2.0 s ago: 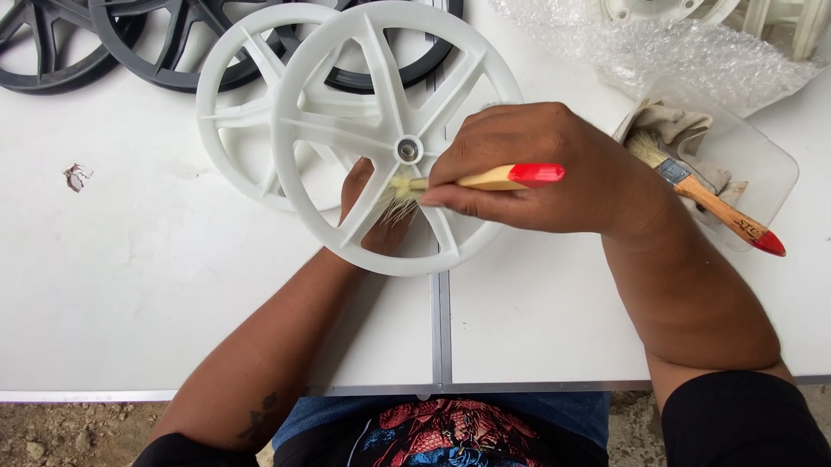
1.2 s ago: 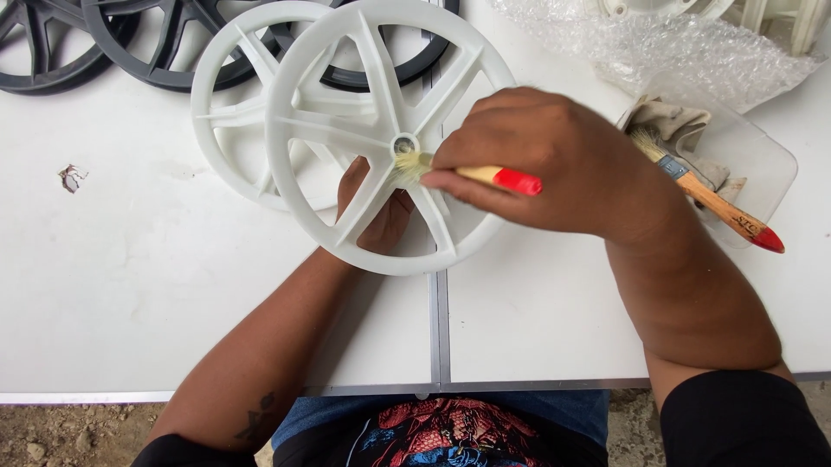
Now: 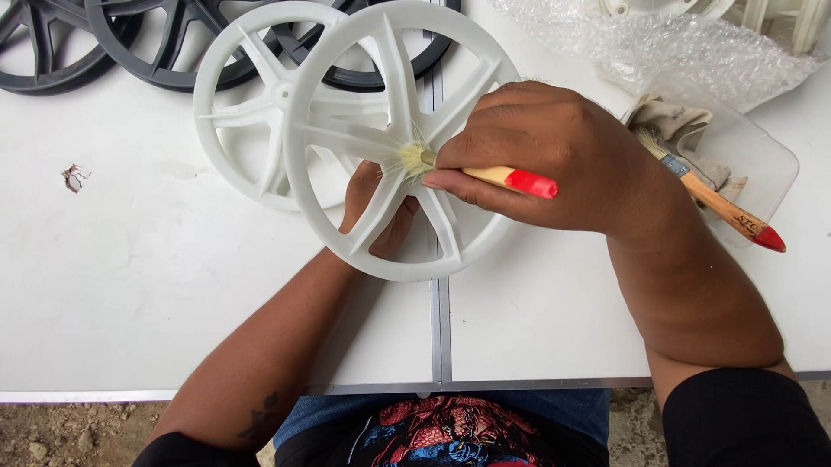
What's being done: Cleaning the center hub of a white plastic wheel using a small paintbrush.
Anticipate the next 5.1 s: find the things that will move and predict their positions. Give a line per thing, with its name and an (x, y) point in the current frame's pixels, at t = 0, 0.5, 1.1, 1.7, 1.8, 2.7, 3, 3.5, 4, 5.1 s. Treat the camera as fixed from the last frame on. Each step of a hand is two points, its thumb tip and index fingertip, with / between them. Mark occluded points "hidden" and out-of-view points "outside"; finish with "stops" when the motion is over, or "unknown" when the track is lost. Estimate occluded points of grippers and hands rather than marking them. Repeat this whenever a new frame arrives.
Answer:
white six-spoke plastic wheel: (413, 150) (417, 153) (413, 150) (414, 152) (415, 153) (411, 152) (418, 156) (418, 155) (422, 156) (432, 167)
small wooden paintbrush with red tip: (478, 173) (498, 225) (516, 215) (501, 144) (502, 140) (495, 210) (505, 208) (478, 173) (449, 252) (477, 173)
left hand: (412, 172)/(393, 177) (410, 169)/(392, 175) (410, 167)/(386, 179) (411, 174)/(389, 184) (412, 174)/(389, 184) (411, 172)/(395, 182) (413, 181)/(402, 174) (409, 151)/(411, 158) (394, 139)/(413, 165) (435, 149)/(437, 173)
right hand: (428, 180)/(442, 170) (456, 255)/(480, 254) (476, 252)/(492, 253) (452, 166)/(459, 158) (450, 158)/(456, 153) (455, 248)/(472, 252) (468, 247)/(481, 254) (423, 184)/(434, 170) (401, 277)/(402, 267) (432, 180)/(443, 167)

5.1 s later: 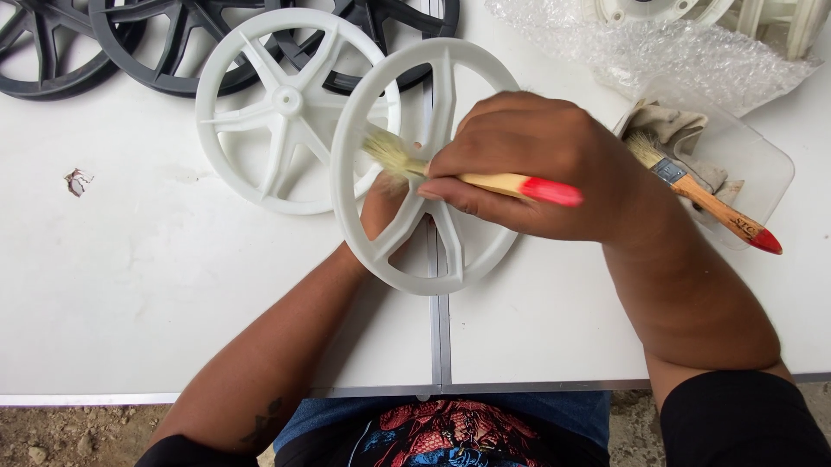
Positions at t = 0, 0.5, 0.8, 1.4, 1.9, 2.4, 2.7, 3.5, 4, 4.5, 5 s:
white six-spoke plastic wheel: (430, 171) (444, 182) (440, 177) hidden hidden hidden hidden hidden hidden hidden hidden
small wooden paintbrush with red tip: (473, 178) (508, 152) (496, 174) (518, 136) (513, 134) (508, 127) (507, 128) (505, 130) (503, 124) (500, 133) (501, 133)
left hand: (433, 154)/(434, 178) (428, 174)/(426, 197) (423, 166)/(420, 188) unknown
right hand: (428, 185)/(439, 171) (448, 163)/(455, 141) (459, 192)/(453, 176) (462, 162)/(458, 148) (466, 156)/(464, 146) (462, 133)/(469, 124) (456, 139)/(465, 133) (453, 142)/(461, 138) (453, 136)/(467, 135) (451, 146)/(461, 144) (450, 146)/(463, 148)

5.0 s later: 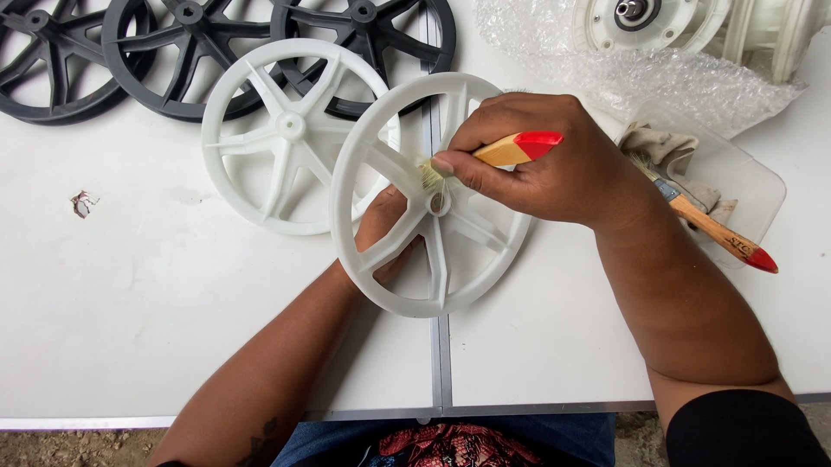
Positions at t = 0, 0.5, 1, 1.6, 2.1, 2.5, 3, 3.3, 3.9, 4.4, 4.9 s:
small wooden paintbrush with red tip: (490, 156) (488, 156) (484, 150) (490, 149) (483, 153) (490, 150) (491, 167) (481, 177) (482, 157) (510, 116) (492, 134)
right hand: (441, 168)/(454, 170) (445, 156)/(466, 165) (440, 150)/(467, 166) (448, 147)/(475, 156) (439, 152)/(465, 158) (436, 152)/(458, 161) (449, 183)/(487, 196) (446, 185)/(478, 194) (440, 165)/(461, 166) (458, 108)/(479, 131) (449, 130)/(472, 144)

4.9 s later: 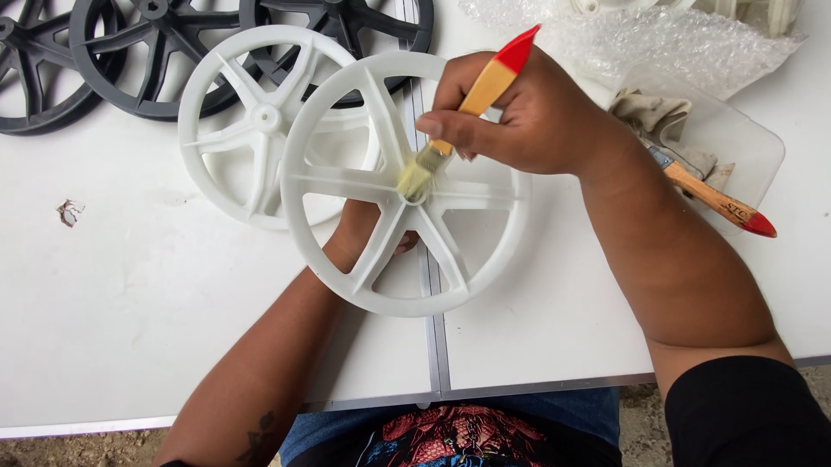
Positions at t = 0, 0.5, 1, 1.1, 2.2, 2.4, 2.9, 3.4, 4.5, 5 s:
white six-spoke plastic wheel: (412, 189) (405, 178) (404, 181) (403, 181) (403, 197) (404, 182) (404, 181) (401, 184) (393, 179) (402, 177)
small wooden paintbrush with red tip: (467, 114) (467, 92) (489, 99) (469, 119) (472, 97) (469, 94) (497, 121) (456, 148) (428, 267) (450, 204)
left hand: (410, 179)/(397, 186) (377, 214)/(366, 217) (407, 206)/(391, 204) (413, 207)/(397, 205) (411, 214)/(387, 202) (411, 212)/(388, 202) (413, 200)/(399, 203) (404, 180)/(415, 195) (375, 154)/(393, 161) (353, 165)/(360, 169)
right hand: (421, 113)/(448, 126) (424, 99)/(443, 104) (440, 106)/(459, 120) (434, 117)/(458, 125) (433, 87)/(470, 95) (434, 91)/(470, 97) (457, 157)/(448, 153) (410, 167)/(416, 168) (392, 304)/(392, 295) (404, 227)/(408, 214)

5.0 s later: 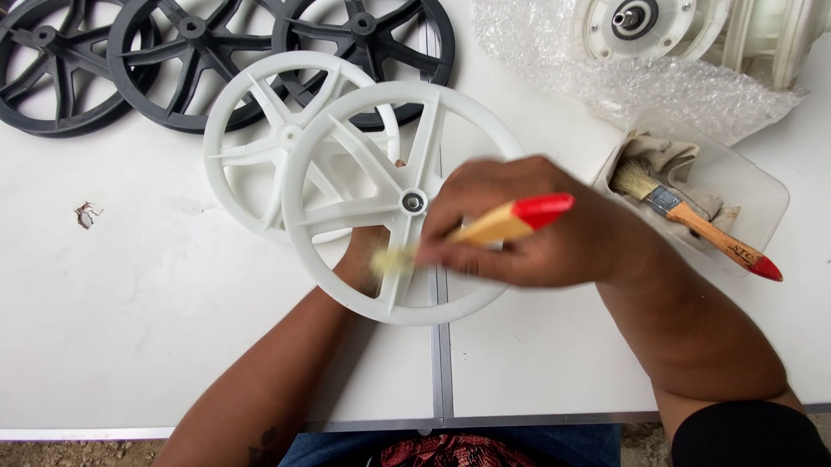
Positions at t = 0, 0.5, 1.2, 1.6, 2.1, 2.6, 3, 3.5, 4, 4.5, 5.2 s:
white six-spoke plastic wheel: (413, 202) (424, 210) (436, 213) (429, 213) (426, 214) (422, 215) (421, 200) (425, 214) (422, 208) (427, 214) (417, 200)
small wooden paintbrush with red tip: (470, 236) (461, 247) (441, 260) (429, 271) (421, 310) (456, 148) (492, 220) (434, 161) (475, 225) (426, 209) (483, 210)
left hand: (365, 188)/(372, 192) (375, 205)/(377, 208) (382, 220)/(376, 222) (418, 205)/(406, 208) (426, 212)/(409, 214) (427, 231)/(418, 229) (404, 195)/(403, 221) (404, 200)/(406, 222) (400, 192)/(416, 213) (411, 201)/(397, 227) (409, 195)/(403, 216)
right hand: (424, 256)/(428, 244) (412, 268)/(413, 259) (400, 288)/(395, 276) (392, 304)/(385, 299) (395, 341)/(388, 329) (419, 140)/(432, 136) (477, 212)/(506, 226) (398, 184)/(400, 153) (456, 234)/(518, 236) (388, 240)/(371, 219) (464, 216)/(509, 221)

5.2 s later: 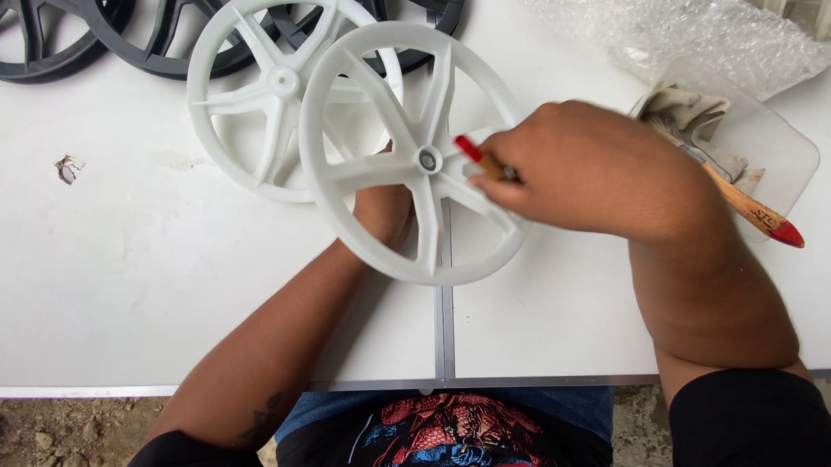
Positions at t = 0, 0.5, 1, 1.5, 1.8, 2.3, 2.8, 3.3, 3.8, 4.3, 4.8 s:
white six-spoke plastic wheel: (426, 158) (423, 163) (430, 166) (432, 168) (425, 160) (431, 171) (424, 170) (424, 186) (453, 186) (438, 174) (434, 177)
small wooden paintbrush with red tip: (497, 170) (416, 197) (393, 220) (448, 102) (496, 145) (500, 164) (498, 173) (573, 105) (569, 197) (525, 259) (567, 187)
left hand: (417, 152)/(410, 175) (410, 151)/(417, 180) (406, 156)/(446, 185) (362, 155)/(377, 168) (407, 165)/(418, 180) (433, 174)/(427, 185) (418, 175)/(422, 185) (422, 172)/(443, 169) (420, 148)/(442, 123) (407, 130)/(429, 116) (408, 142)/(429, 137)
right hand: (477, 176)/(525, 182) (384, 225)/(396, 241) (394, 248)/(366, 238) (442, 94)/(443, 116) (509, 136)/(487, 143) (506, 175)/(515, 186) (471, 219)/(453, 208) (534, 128)/(508, 120) (553, 207)/(578, 169) (510, 266)/(514, 267) (559, 193)/(569, 164)

